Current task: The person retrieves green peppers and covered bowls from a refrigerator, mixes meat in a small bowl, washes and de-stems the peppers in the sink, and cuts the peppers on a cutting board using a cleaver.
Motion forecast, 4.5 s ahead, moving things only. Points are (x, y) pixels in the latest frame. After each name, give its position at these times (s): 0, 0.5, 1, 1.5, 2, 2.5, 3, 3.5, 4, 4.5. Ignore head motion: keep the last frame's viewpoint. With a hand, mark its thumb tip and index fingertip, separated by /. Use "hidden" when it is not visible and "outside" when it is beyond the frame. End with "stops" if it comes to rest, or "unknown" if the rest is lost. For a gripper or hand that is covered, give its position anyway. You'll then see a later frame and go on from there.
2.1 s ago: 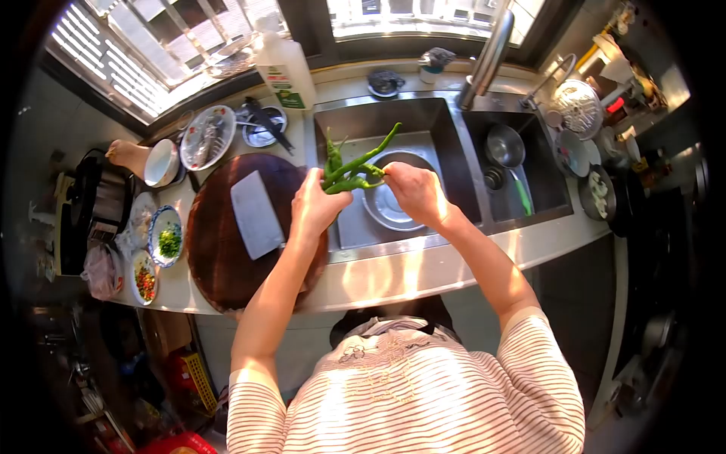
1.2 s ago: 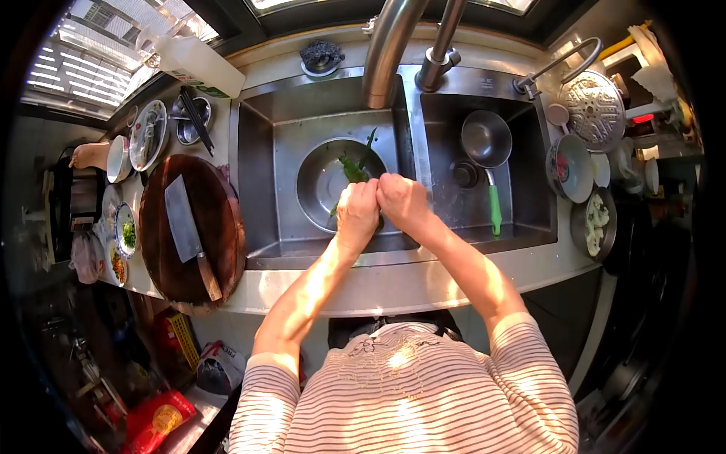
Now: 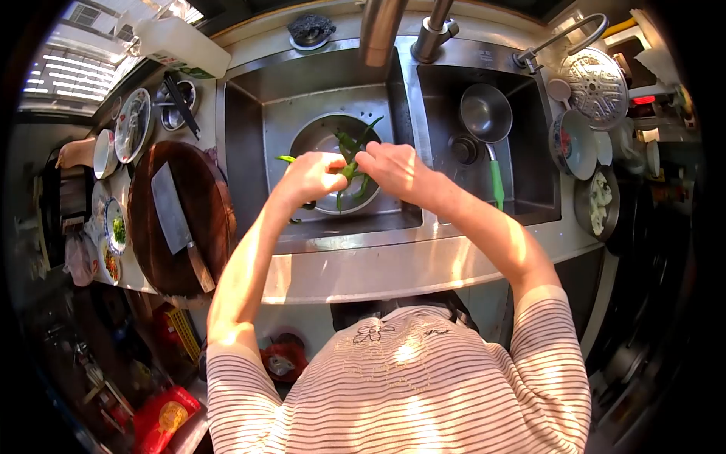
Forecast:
bunch of long green peppers: (349, 170) (349, 190) (349, 167) (363, 173) (362, 168) (354, 166) (320, 157) (330, 171) (324, 172) (319, 171)
left hand: (343, 181)/(340, 174) (343, 142)/(342, 152) (325, 159)/(323, 154) (369, 166)/(362, 165) (360, 172)/(358, 154) (361, 178)/(357, 169) (303, 140)/(303, 140) (342, 159)/(342, 161) (316, 151)/(323, 155) (302, 155)/(313, 153)
right hand: (373, 166)/(370, 163) (351, 147)/(361, 146) (399, 142)/(389, 142) (377, 149)/(368, 159) (408, 149)/(396, 155) (404, 174)/(396, 181) (370, 166)/(368, 162) (370, 182)/(369, 181) (372, 195)/(366, 194) (354, 204)/(352, 206)

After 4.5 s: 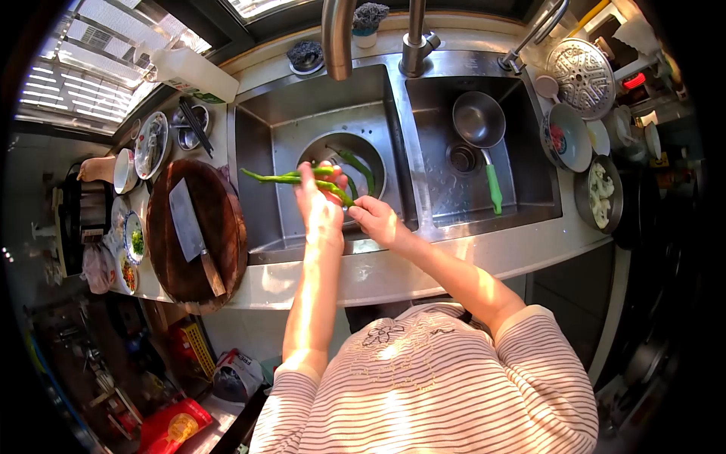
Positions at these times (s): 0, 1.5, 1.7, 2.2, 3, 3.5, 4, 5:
bunch of long green peppers: (318, 182) (346, 178) (348, 178) (347, 181) (348, 157) (350, 173) (333, 205) (268, 446)
left hand: (302, 167)/(312, 166) (340, 167)/(335, 165) (345, 169)/(340, 172) (352, 161)/(335, 160) (359, 163)/(357, 152) (363, 184)/(358, 176) (351, 218)/(348, 212) (251, 446)/(259, 437)
right hand: (350, 210)/(350, 213) (393, 189)/(386, 192) (391, 190)/(387, 192) (394, 192)/(387, 194) (373, 150)/(372, 146) (376, 185)/(377, 188) (348, 196)/(338, 177) (255, 431)/(252, 432)

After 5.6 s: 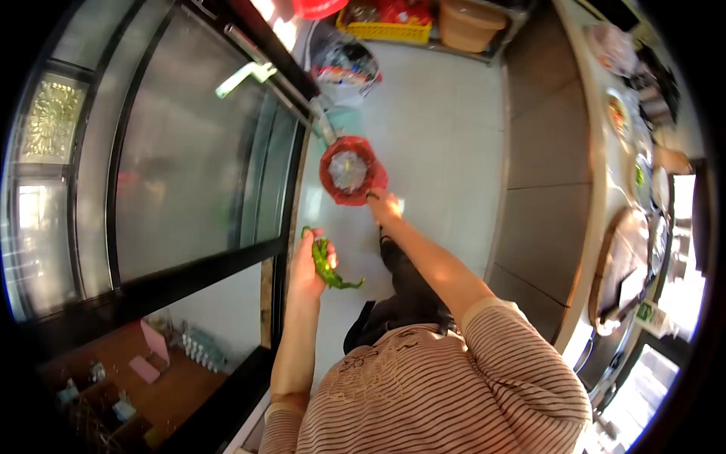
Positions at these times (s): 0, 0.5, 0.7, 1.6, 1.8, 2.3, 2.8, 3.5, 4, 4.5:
bunch of long green peppers: (327, 268) (312, 193) (312, 177) (342, 194) (340, 183) (364, 142) (603, 327) (577, 358) (572, 352) (569, 375)
left hand: (306, 231)/(320, 233) (308, 167)/(310, 169) (319, 163)/(318, 160) (336, 171)/(336, 168) (334, 162)/(332, 159) (354, 117)/(356, 116) (599, 337)/(596, 336) (572, 361)/(574, 360) (558, 364)/(565, 360) (568, 377)/(562, 374)
right hand: (368, 195)/(369, 192) (324, 163)/(323, 165) (325, 160)/(321, 160) (363, 161)/(363, 160) (353, 161)/(354, 154) (381, 145)/(374, 159) (585, 349)/(588, 344) (592, 413)/(588, 413) (583, 413)/(582, 412) (577, 388)/(579, 384)

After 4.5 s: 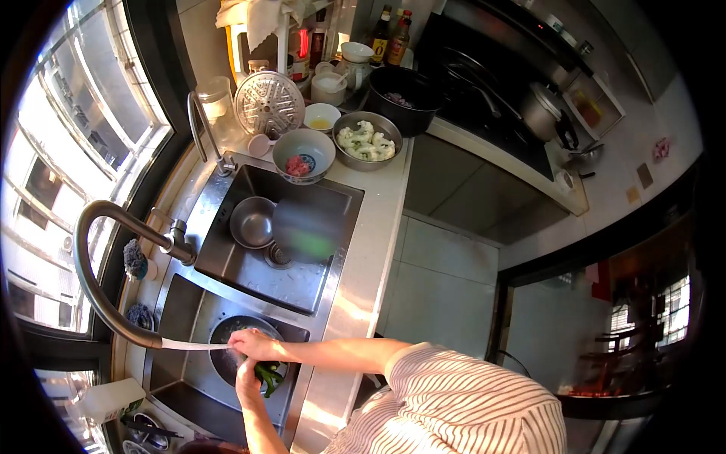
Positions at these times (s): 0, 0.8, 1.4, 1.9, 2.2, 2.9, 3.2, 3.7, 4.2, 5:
bunch of long green peppers: (265, 373) (250, 358) (249, 354) (239, 356) (240, 360) (237, 356) (238, 359) (229, 374) (235, 353) (232, 354)
left hand: (255, 354)/(256, 344) (240, 357)/(239, 359) (233, 353)/(227, 348) (240, 352)/(240, 354) (244, 357)/(243, 357) (249, 366)/(237, 355) (243, 373)/(217, 355) (227, 367)/(225, 370) (243, 356)/(232, 350) (235, 343)/(228, 343)
right hand: (237, 346)/(231, 346) (255, 340)/(244, 325) (263, 340)/(261, 338) (241, 335)/(236, 326) (243, 336)/(237, 333) (245, 352)/(238, 347) (248, 347)/(254, 342) (254, 337)/(250, 331) (245, 353)/(242, 348) (249, 350)/(239, 347)

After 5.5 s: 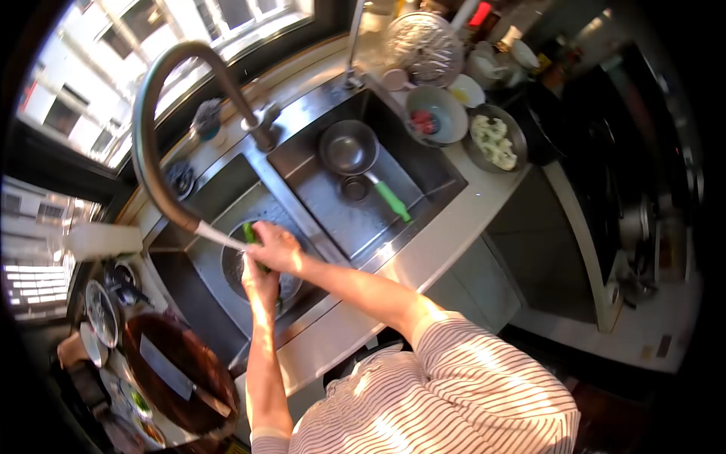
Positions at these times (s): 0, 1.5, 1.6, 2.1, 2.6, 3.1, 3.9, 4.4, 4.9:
bunch of long green peppers: (256, 247) (218, 273) (230, 273) (320, 174) (354, 134) (347, 139) (347, 137) (332, 105) (299, 92)
left hand: (276, 257)/(260, 245) (228, 273)/(201, 267) (238, 271)/(212, 263) (338, 178)/(298, 147) (362, 134)/(338, 117) (359, 138)/(337, 123) (360, 142)/(334, 119) (347, 108)/(321, 91) (311, 87)/(284, 79)
right hand: (248, 246)/(256, 229) (285, 118)/(274, 98) (320, 129)/(321, 109) (353, 102)/(344, 86) (354, 126)/(342, 128) (348, 128)/(336, 125) (344, 88)/(347, 83) (351, 91)/(347, 89) (350, 95)/(348, 90)

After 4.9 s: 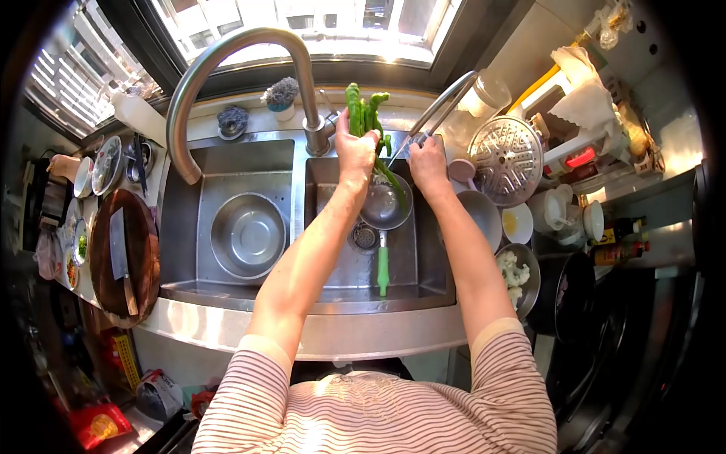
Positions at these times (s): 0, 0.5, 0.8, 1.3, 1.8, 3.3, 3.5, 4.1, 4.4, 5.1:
bunch of long green peppers: (365, 127) (343, 209) (292, 216) (159, 235) (164, 230) (80, 260) stops
cleaver with wooden handle: (118, 244) (118, 244) (118, 244) (118, 244) (118, 244) (117, 245) (101, 260) (101, 281) (95, 277) (105, 291)
slim gooseneck tap's handle: (423, 140) (428, 144) (409, 153) hidden hidden hidden hidden hidden hidden hidden
left hand: (377, 130)/(361, 108) (345, 223)/(332, 192) (294, 230)/(282, 194) (158, 235)/(153, 218) (164, 236)/(165, 208) (95, 287)/(92, 284) (101, 295)/(98, 291) (107, 297)/(104, 292) (102, 288)/(96, 281) (113, 303)/(107, 297)
right hand: (415, 157)/(417, 153) (430, 142)/(436, 139) (382, 190)/(391, 176) (197, 248)/(200, 253) (233, 246)/(241, 236) (113, 294)/(114, 278) (106, 312)/(100, 295) (106, 311)/(105, 303) (103, 318)/(94, 300) (109, 306)/(104, 298)

